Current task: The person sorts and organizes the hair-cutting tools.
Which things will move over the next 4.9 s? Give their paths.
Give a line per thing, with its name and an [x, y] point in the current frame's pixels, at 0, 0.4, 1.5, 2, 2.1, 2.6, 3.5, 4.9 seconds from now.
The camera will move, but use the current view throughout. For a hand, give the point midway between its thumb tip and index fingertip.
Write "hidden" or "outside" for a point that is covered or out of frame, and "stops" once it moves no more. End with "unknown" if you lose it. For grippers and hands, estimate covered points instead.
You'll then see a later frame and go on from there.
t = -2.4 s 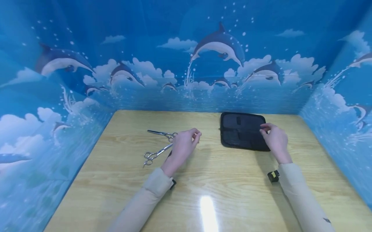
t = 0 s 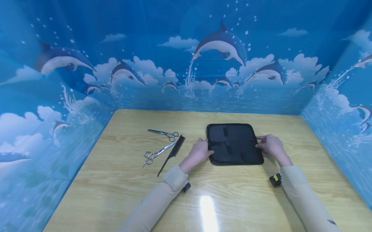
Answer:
black zippered tool case: [234, 144] [232, 144] [217, 148] [213, 149] [212, 150] [208, 152] [207, 155] [206, 155]
left hand: [210, 146] [207, 147] [191, 149] [187, 150] [186, 151] [183, 153] [181, 156] unknown
right hand: [256, 141] [255, 143] [240, 152] [236, 148] [234, 152] [232, 155] stops

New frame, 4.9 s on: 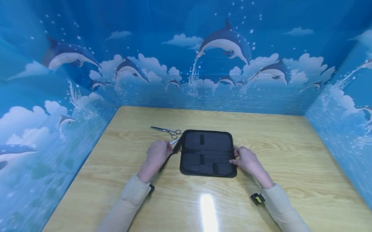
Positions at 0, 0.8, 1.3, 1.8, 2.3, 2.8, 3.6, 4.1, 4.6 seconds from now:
black tail comb: [173, 151] [173, 152] [172, 152] [170, 146] [176, 139] [197, 147] [199, 153] [201, 151] [216, 142]
right hand: [232, 153] [232, 153] [232, 153] [232, 152] [229, 139] [220, 138] [219, 152] [222, 149] [237, 142]

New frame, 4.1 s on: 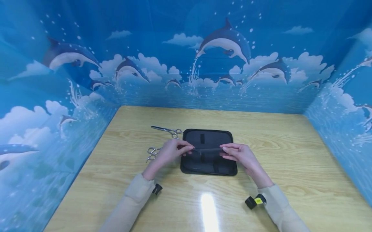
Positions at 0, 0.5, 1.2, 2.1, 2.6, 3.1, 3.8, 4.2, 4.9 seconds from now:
black tail comb: [201, 150] [216, 141] [229, 141] [220, 140] [217, 140] [212, 140] [208, 140] stops
left hand: [192, 148] [182, 133] [184, 144] stops
right hand: [223, 148] [237, 141] [250, 141] [239, 139] [239, 139] [237, 140] [231, 139] stops

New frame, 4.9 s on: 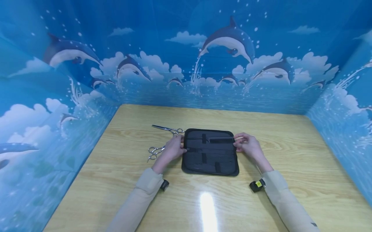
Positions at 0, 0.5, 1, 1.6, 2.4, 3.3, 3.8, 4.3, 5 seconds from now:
silver hair-cutting scissors: [162, 148] [162, 148] [162, 148] [162, 148] [168, 148] [168, 150] [175, 134] [195, 132] [201, 139]
left hand: [185, 144] [185, 144] [185, 144] [180, 139] [164, 150] [164, 151] [173, 136] [193, 129] [201, 136]
right hand: [233, 141] [233, 140] [232, 140] [233, 141] [233, 141] [234, 142] [234, 137] [217, 134] [214, 137]

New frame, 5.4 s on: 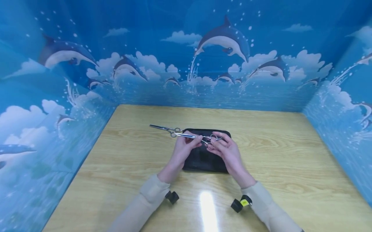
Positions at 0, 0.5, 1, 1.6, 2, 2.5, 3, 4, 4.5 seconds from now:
silver hair-cutting scissors: [200, 137] [225, 142] [243, 163] [235, 166] [234, 166] [229, 166] [223, 165] [220, 165] [219, 164]
left hand: [200, 137] [190, 138] [184, 151] [184, 158] stops
right hand: [213, 137] [240, 142] [257, 160] [248, 163] [245, 164] [243, 167] [236, 167] stops

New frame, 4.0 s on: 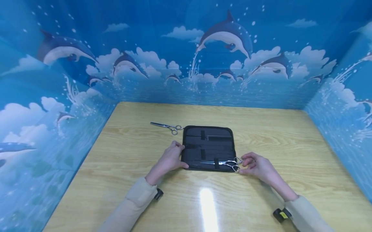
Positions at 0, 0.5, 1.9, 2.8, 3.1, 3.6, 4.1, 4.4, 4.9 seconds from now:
silver hair-cutting scissors: [222, 163] [220, 162] [212, 162] stops
right hand: [241, 165] [239, 165] [229, 165] [228, 163] [227, 163] stops

